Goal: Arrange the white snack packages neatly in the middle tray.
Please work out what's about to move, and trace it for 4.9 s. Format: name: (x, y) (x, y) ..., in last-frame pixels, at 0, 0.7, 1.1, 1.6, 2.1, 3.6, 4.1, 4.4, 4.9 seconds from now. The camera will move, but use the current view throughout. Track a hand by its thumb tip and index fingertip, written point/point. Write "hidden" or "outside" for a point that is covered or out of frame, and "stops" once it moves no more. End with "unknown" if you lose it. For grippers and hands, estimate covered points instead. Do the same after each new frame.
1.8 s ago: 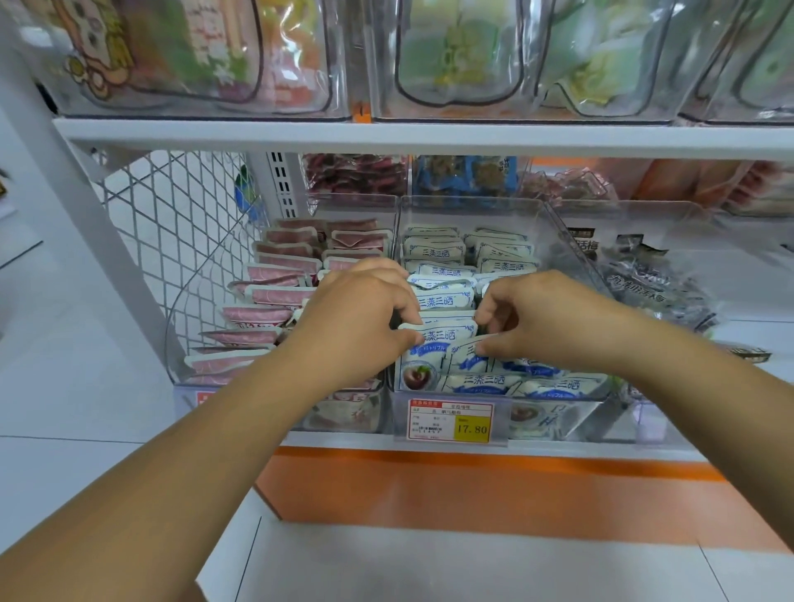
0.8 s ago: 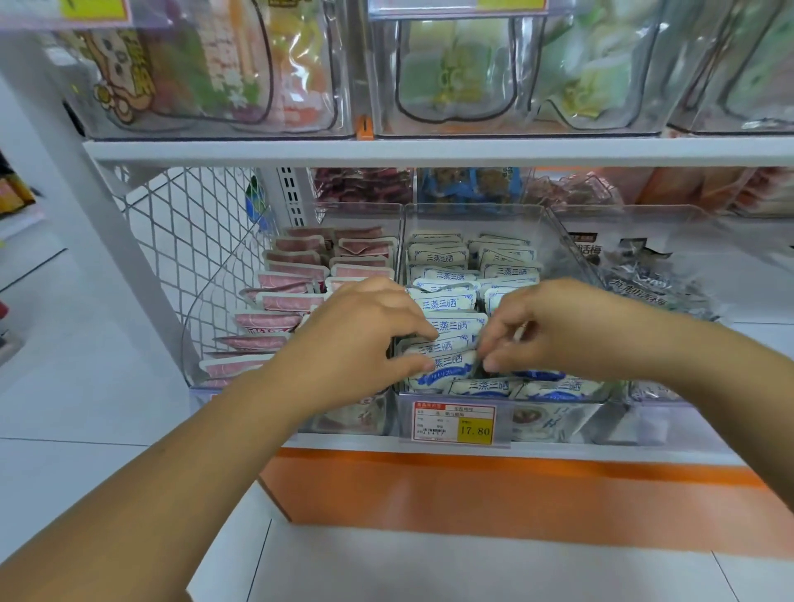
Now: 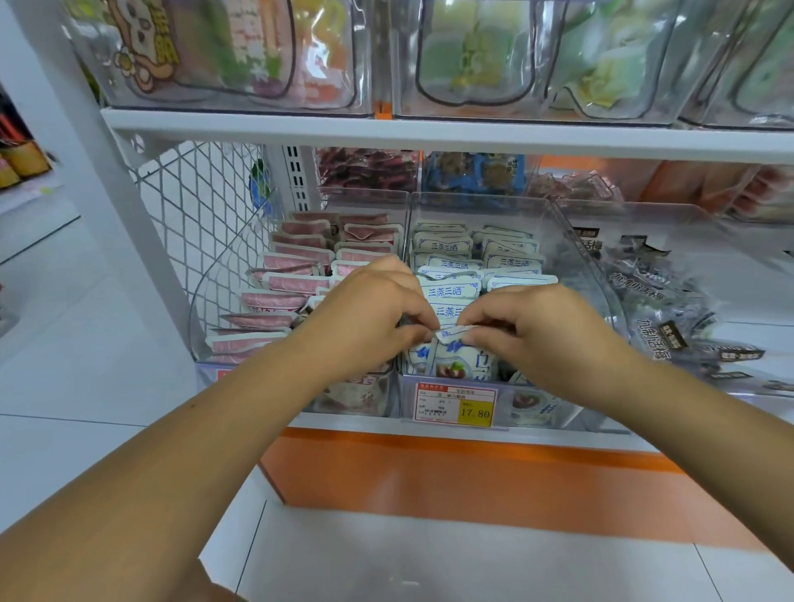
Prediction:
white and blue snack packet: (424, 353) hidden hidden hidden (445, 346) stops
white and blue snack packet: (462, 355) (474, 362) (488, 358) (466, 363) stops
left hand: (433, 332)/(439, 325) (486, 344)/(488, 325) (503, 365)/(509, 343) (469, 324)/(473, 319) (470, 291)/(483, 270) (420, 275)/(430, 246) (417, 277)/(427, 246) (423, 290)/(430, 249) (489, 350)/(501, 310)
right hand: (459, 330)/(453, 325) (550, 349)/(536, 340) (548, 357)/(549, 359) (547, 345)/(536, 331) (521, 297)/(512, 276) (471, 245)/(467, 241) (471, 229)/(459, 226) (505, 295)/(494, 266) (533, 344)/(503, 310)

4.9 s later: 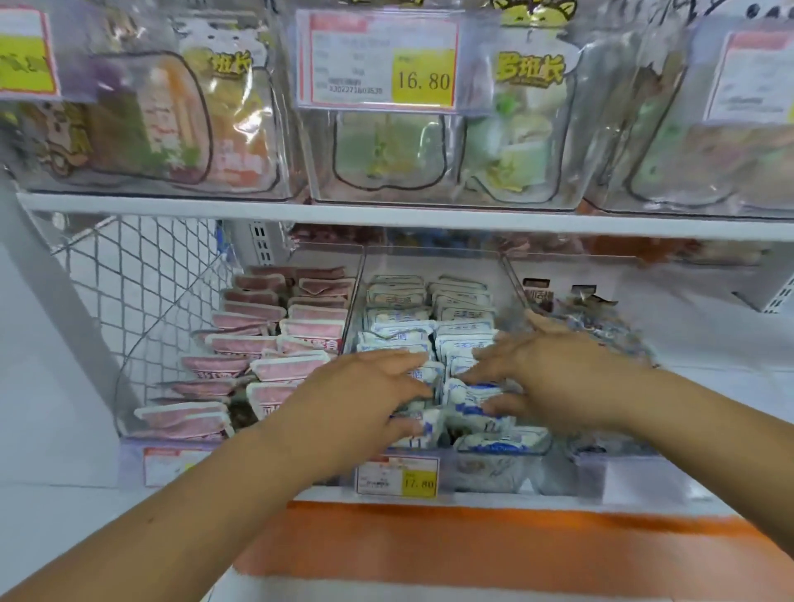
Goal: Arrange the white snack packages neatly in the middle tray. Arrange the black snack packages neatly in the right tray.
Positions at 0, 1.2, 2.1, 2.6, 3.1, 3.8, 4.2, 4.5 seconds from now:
black and clear plum packet: hidden (634, 401) (617, 356) (589, 328) (580, 317) (627, 341) (629, 333) (633, 335)
black and clear plum packet: hidden (585, 424) (585, 424) (586, 423) (584, 411) (700, 379) (639, 401) (631, 387)
black and clear plum packet: hidden hidden hidden hidden hidden (636, 443) (615, 443) (603, 442)
left hand: (430, 415)/(445, 370) (573, 457)/(576, 385) (595, 344)/(599, 335) (582, 314)/(579, 300) (569, 310)/(562, 299) (646, 343)/(626, 314) (635, 338)/(682, 296) (652, 378)/(647, 288)
right hand: (475, 407)/(449, 369) (678, 401)/(641, 381) (677, 372)/(647, 347) (621, 429)/(597, 407) (615, 385)/(601, 389) (715, 335)/(728, 355) (664, 402)/(656, 360) (644, 384)/(667, 341)

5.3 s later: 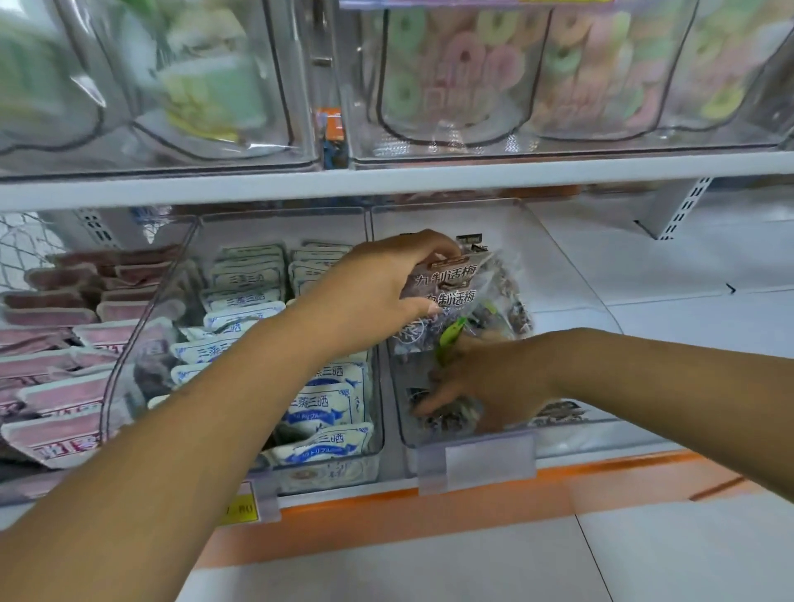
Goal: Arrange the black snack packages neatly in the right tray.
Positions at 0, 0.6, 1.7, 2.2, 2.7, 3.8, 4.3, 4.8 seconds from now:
black and clear plum packet: (447, 278) (436, 264) (465, 351) (453, 387) (434, 386) (498, 391) (498, 385) hidden
black and clear plum packet: (444, 313) (442, 300) (478, 389) (487, 380) hidden (550, 374) (558, 389) (543, 365)
black and clear plum packet: (449, 413) (467, 394) (463, 430) stops
left hand: (441, 306)/(458, 247) (435, 290)/(446, 233) (465, 398)/(475, 358) (461, 425)/(467, 359) (433, 411)/(429, 359) (526, 421)/(522, 374) (518, 401)/(530, 358) (519, 393)/(517, 348)
right hand: (468, 418)/(405, 408) (470, 396)/(428, 386) (489, 392)/(493, 385) (486, 412)/(442, 370) (457, 381)/(439, 368) (548, 398)/(521, 373) (552, 387)/(533, 376) (558, 368)/(552, 365)

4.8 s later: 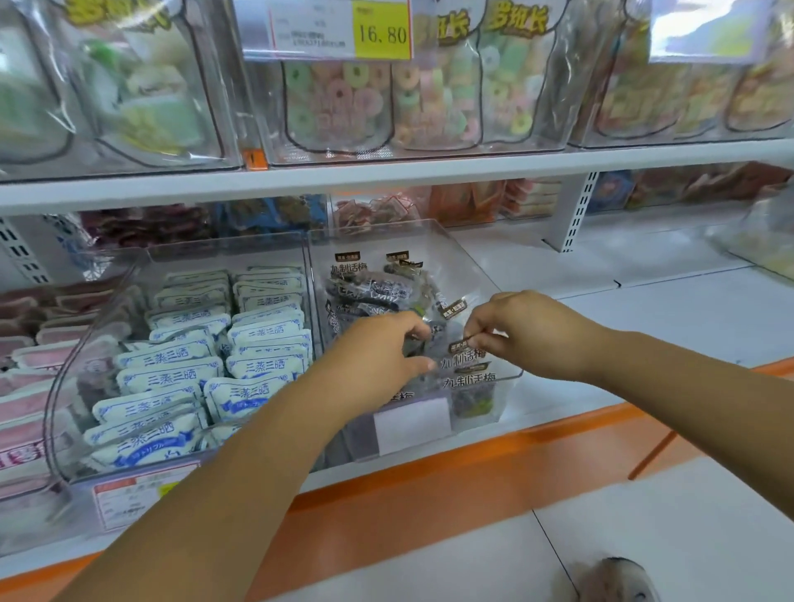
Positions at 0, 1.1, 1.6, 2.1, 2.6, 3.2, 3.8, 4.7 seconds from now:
left hand: (437, 361)/(434, 327) (426, 366)/(411, 308) (378, 354)/(415, 320) (359, 331)/(409, 316) (386, 367)/(413, 334) (364, 352)/(409, 344) (382, 359)/(414, 343) (385, 366)/(420, 365)
right hand: (469, 339)/(466, 341) (473, 342)/(455, 351) (469, 332)/(443, 337) (456, 321)/(442, 338) (410, 330)/(396, 346) (412, 351)/(371, 350) (399, 357)/(374, 358) (403, 364)/(349, 341)

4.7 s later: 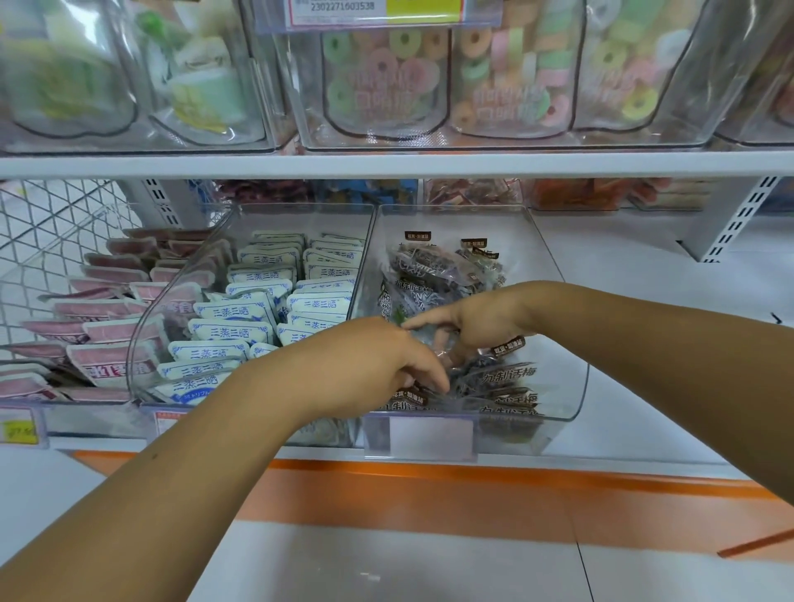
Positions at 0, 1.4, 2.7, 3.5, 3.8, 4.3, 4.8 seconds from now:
black and clear plum packet: (437, 348) (435, 310) (405, 312) (415, 321) (413, 322) hidden hidden
black and clear plum packet: hidden hidden hidden hidden hidden (453, 299) (444, 314)
left hand: (416, 369)/(455, 377) (411, 311)/(413, 286) (370, 345)/(371, 271) (392, 355)/(395, 319) (397, 356)/(400, 315) (445, 347)/(450, 305) (425, 332)/(439, 316)
right hand: (447, 365)/(399, 327) (423, 336)/(424, 307) (406, 309)/(374, 277) (417, 361)/(396, 334) (421, 346)/(403, 315) (489, 352)/(470, 339) (465, 336)/(441, 312)

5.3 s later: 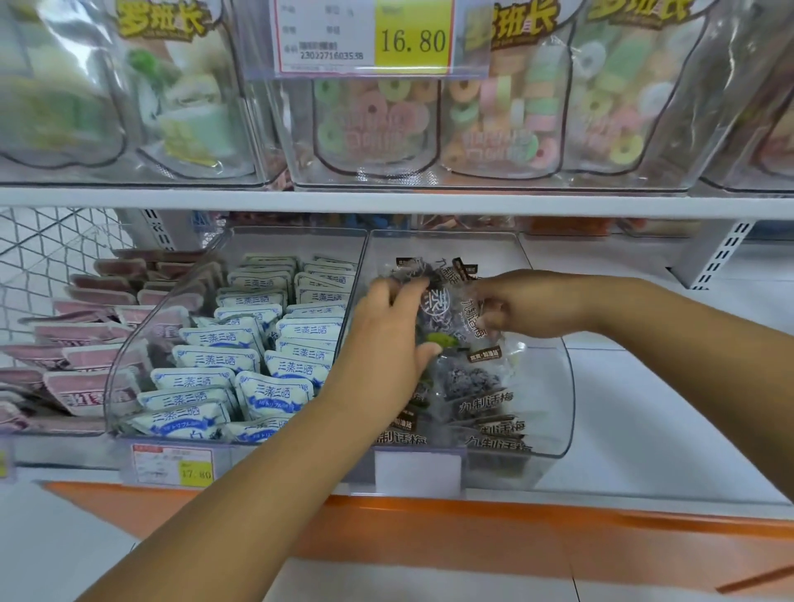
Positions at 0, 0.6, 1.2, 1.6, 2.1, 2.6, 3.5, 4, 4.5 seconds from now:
black and clear plum packet: (444, 313) (437, 317) (436, 312) (441, 313) (451, 330) (452, 344) (448, 322) (385, 297) (380, 297)
black and clear plum packet: hidden (474, 326) (489, 330) (488, 336) (485, 335) (481, 331) (461, 327) (450, 325) (463, 360)
left hand: (440, 337)/(428, 269) (398, 316)/(402, 292) (421, 310)/(414, 292) (467, 331)/(429, 290) (447, 341)/(453, 304) (450, 373)/(443, 316) (464, 335)/(458, 309) (400, 296)/(382, 268) (392, 300)/(376, 272)
right hand: (475, 321)/(450, 302) (503, 334)/(481, 326) (476, 303)/(481, 305) (456, 320)/(477, 306) (480, 333)/(479, 324) (477, 346)/(465, 336) (477, 308)/(462, 297) (482, 320)/(460, 335) (474, 374)/(426, 338)

